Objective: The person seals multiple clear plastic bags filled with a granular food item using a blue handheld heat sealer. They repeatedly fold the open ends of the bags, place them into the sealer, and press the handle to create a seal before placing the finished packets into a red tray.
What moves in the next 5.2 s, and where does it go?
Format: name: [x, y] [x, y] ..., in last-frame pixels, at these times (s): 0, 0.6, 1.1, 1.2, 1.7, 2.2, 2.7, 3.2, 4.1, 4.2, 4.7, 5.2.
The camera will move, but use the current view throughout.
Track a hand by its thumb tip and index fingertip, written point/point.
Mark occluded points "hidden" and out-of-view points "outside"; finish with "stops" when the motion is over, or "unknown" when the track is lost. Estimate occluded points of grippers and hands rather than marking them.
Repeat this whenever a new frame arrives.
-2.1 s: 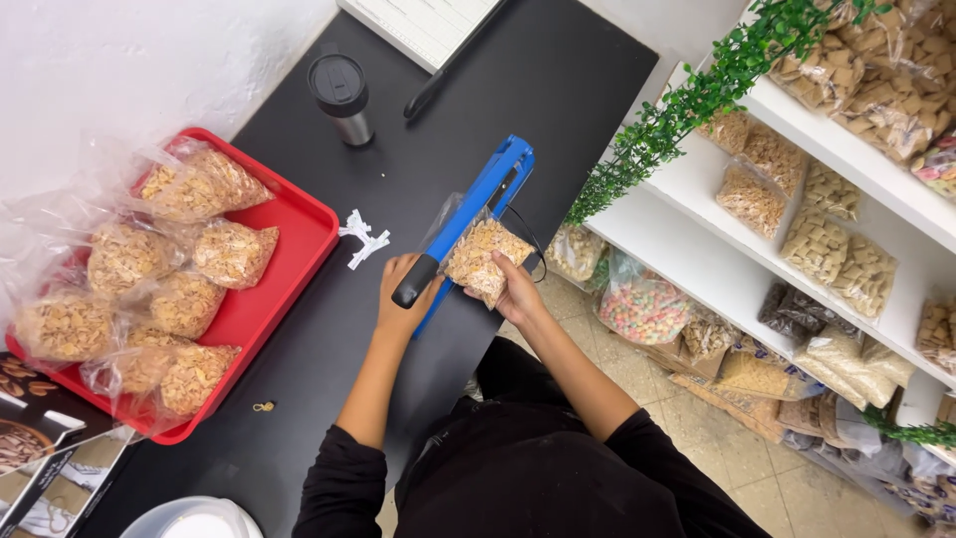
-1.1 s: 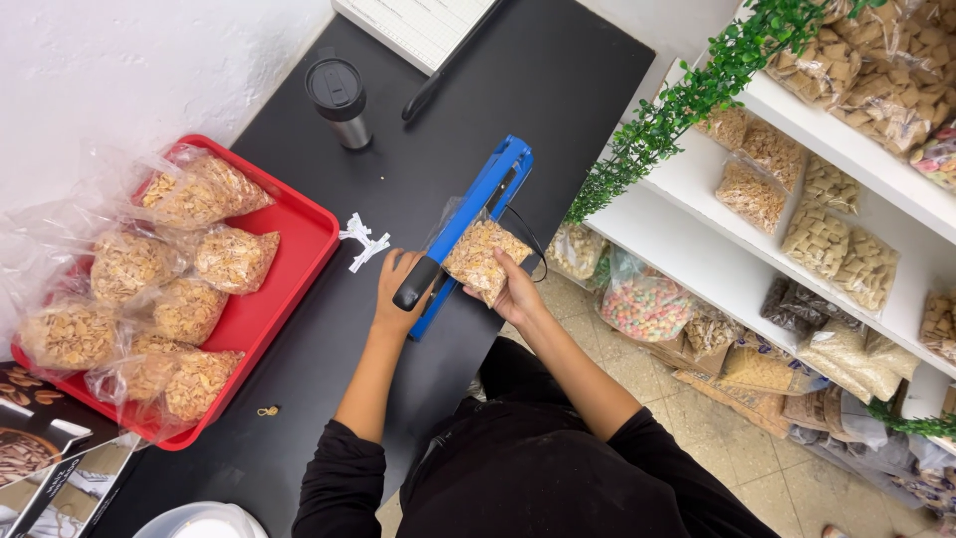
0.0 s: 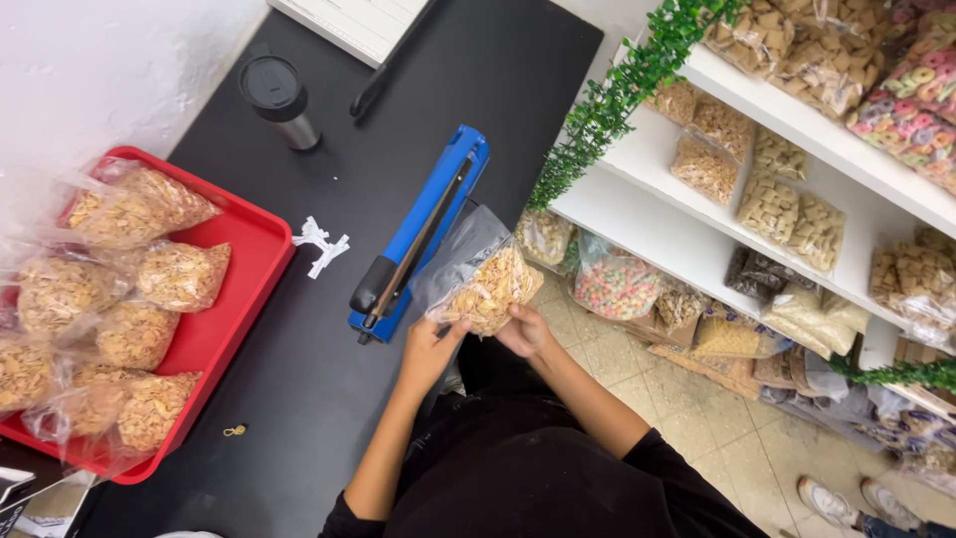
clear bag of cereal flakes: [485, 281] [454, 311] [423, 319] [419, 316] [415, 323] [404, 333] stops
left hand: [471, 322]/[464, 312] [434, 319]/[438, 313] [391, 327]/[397, 321] [384, 329]/[389, 322] [385, 327]/[374, 313] [370, 333]/[369, 327] [323, 284]/[312, 271] [320, 272]/[320, 272] [326, 276]/[320, 276] [326, 275]/[320, 275] [315, 289]/[308, 280] [311, 314]/[308, 309]
right hand: [508, 303]/[491, 268] [511, 305]/[492, 277] [449, 293]/[444, 287] [445, 291]/[443, 283] [441, 290]/[442, 278] [432, 290]/[431, 287] [438, 293]/[433, 303] [439, 295]/[433, 300] [437, 297]/[433, 303] stops

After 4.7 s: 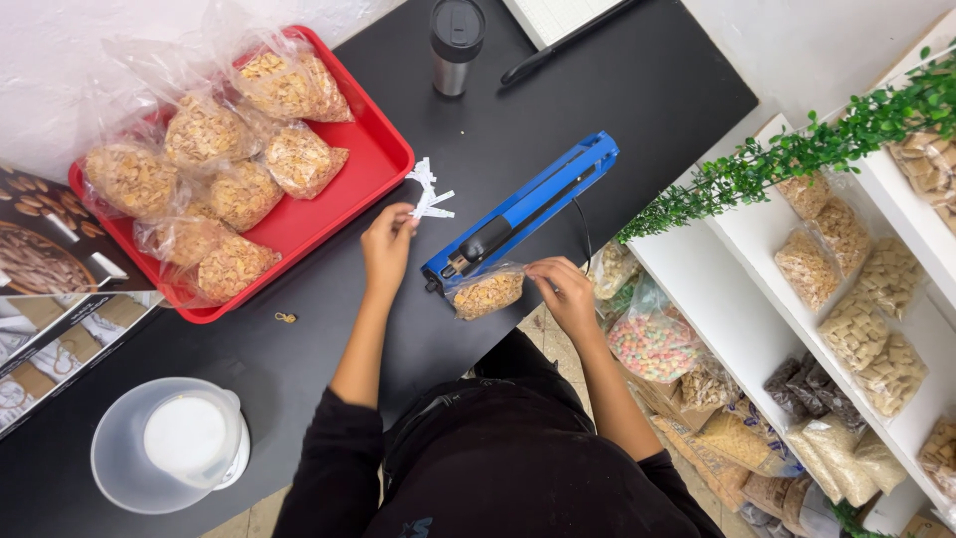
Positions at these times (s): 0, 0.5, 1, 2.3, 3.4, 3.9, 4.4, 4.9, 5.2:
clear bag of cereal flakes: [487, 291] [491, 294] [491, 298] [487, 296] [508, 296] [501, 296] [506, 297] stops
white paper label strip: hidden [409, 227] [403, 238] [403, 240] [532, 266] hidden hidden hidden hidden
small bunch of white paper label strips: hidden [411, 225] [407, 236] [405, 242] stops
left hand: [414, 220]/[412, 210] [401, 241]/[400, 235] [394, 253]/[397, 244] [388, 245]/[391, 240] [511, 284]/[512, 282] [479, 277]/[483, 279] [492, 289]/[482, 289] [485, 292]/[493, 283] [485, 293]/[494, 284]

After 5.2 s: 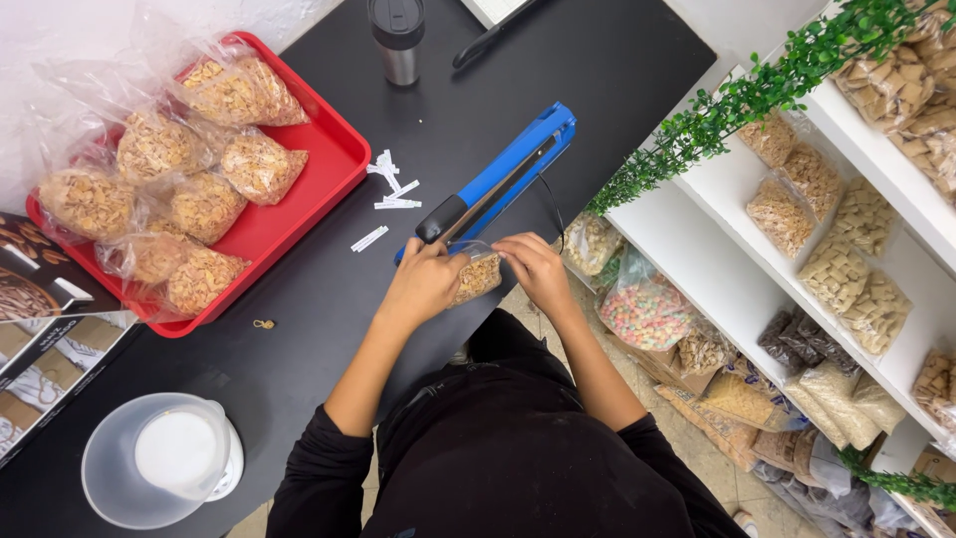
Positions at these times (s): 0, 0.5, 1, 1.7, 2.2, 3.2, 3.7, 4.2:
left hand: [454, 274]/[462, 264] [449, 271]/[458, 254] [446, 273]/[427, 238] [434, 257]/[424, 248] [448, 275]/[442, 252] [483, 261]/[487, 258] [479, 258]/[482, 259] [475, 262]/[480, 261]
right hand: [497, 250]/[490, 247] [502, 249]/[495, 246] [515, 251]/[509, 248] [520, 255]/[525, 224] [514, 255]/[511, 246] [517, 249]/[519, 247] [486, 255]/[488, 252] [535, 237]/[535, 236]

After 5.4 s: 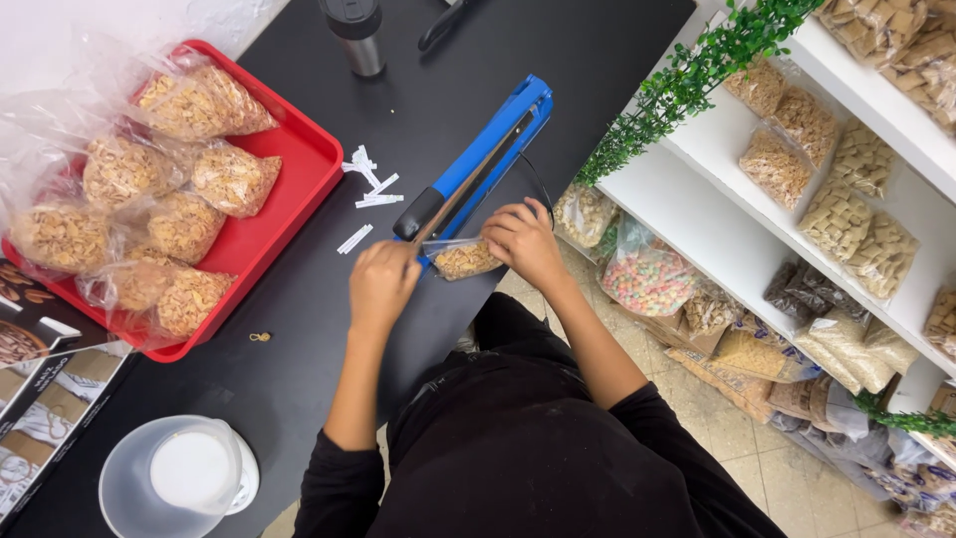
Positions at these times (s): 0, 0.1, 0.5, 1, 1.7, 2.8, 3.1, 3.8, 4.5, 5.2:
clear bag of cereal flakes: [465, 260] [470, 259] [492, 253] [481, 257] [488, 257] [500, 240] [504, 231] [506, 232] [496, 211] [500, 213]
left hand: [410, 258]/[413, 255] [447, 251]/[448, 234] [474, 247]/[474, 247] [464, 248]/[463, 249] [474, 247]/[476, 239] [477, 235]/[483, 235] [486, 224]/[489, 226] [474, 196]/[473, 189] [374, 199]/[378, 183] [425, 198]/[418, 180]
right hand: [482, 240]/[483, 238] [482, 240]/[483, 238] [521, 223]/[521, 222] [487, 239]/[489, 236] [492, 238]/[492, 237] [552, 205]/[547, 202] [542, 214]/[529, 198] [545, 222]/[504, 209] [521, 202]/[495, 200] [528, 199]/[502, 198]

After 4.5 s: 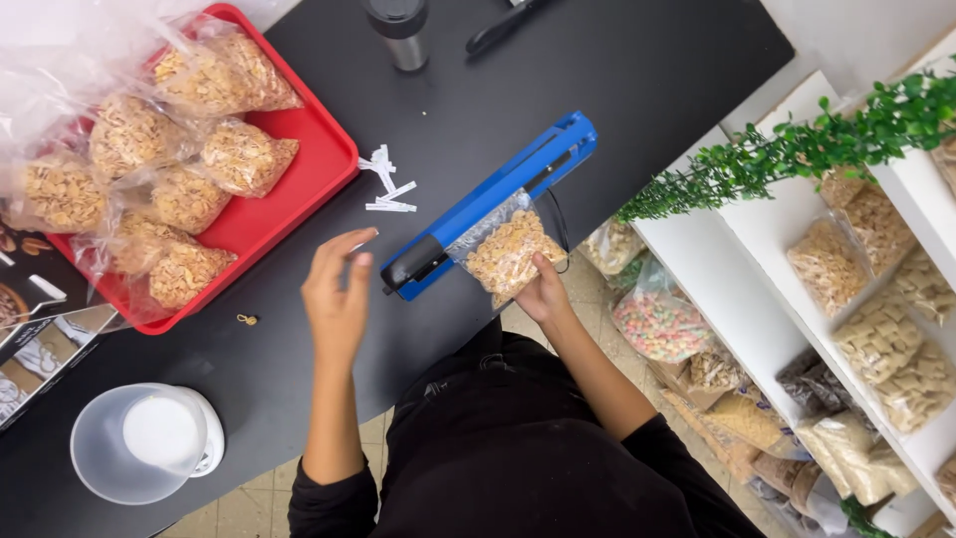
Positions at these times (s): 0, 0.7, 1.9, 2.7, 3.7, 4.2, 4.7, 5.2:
left hand: [364, 251]/[372, 234] [426, 244]/[424, 222] [424, 251]/[424, 233] [417, 247]/[424, 232] [416, 249]/[425, 233] [416, 250]/[425, 234] [423, 251]/[424, 235] [381, 286]/[385, 287]

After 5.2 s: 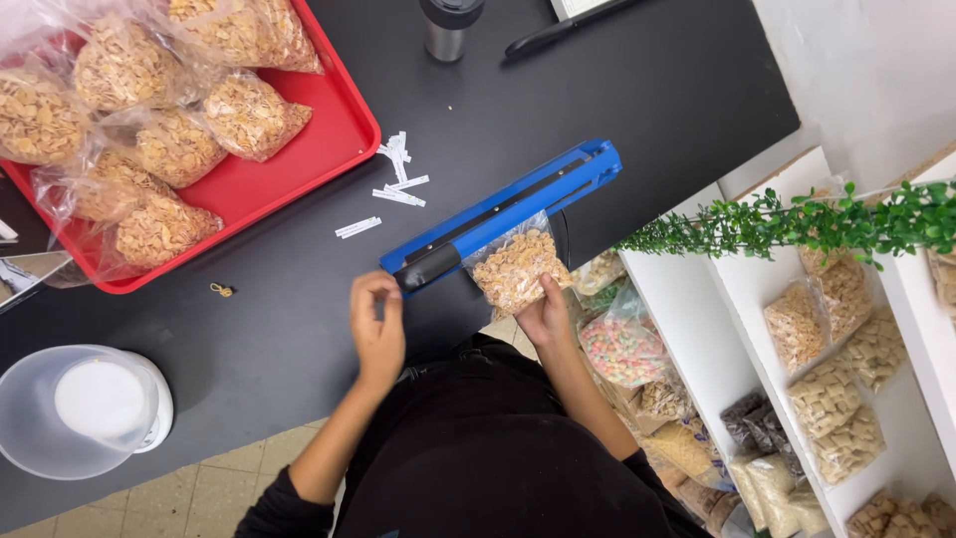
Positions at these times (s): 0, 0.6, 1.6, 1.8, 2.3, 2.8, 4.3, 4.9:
clear bag of cereal flakes: [515, 266] [521, 265] [519, 265] [518, 265] [518, 267] [517, 266] [519, 269] [532, 305]
left hand: [391, 286]/[395, 288] [469, 295]/[467, 257] [465, 299]/[464, 260] [451, 286]/[456, 262] [451, 248]/[458, 232] [449, 242]/[453, 236] [451, 255]/[452, 249] [476, 309]/[481, 289]
right hand: [546, 269]/[524, 252] [548, 264]/[524, 249] [548, 267]/[526, 249] [549, 268]/[527, 250] [544, 274]/[524, 256] [544, 272]/[524, 256] [551, 271]/[526, 250] [554, 330]/[544, 281]

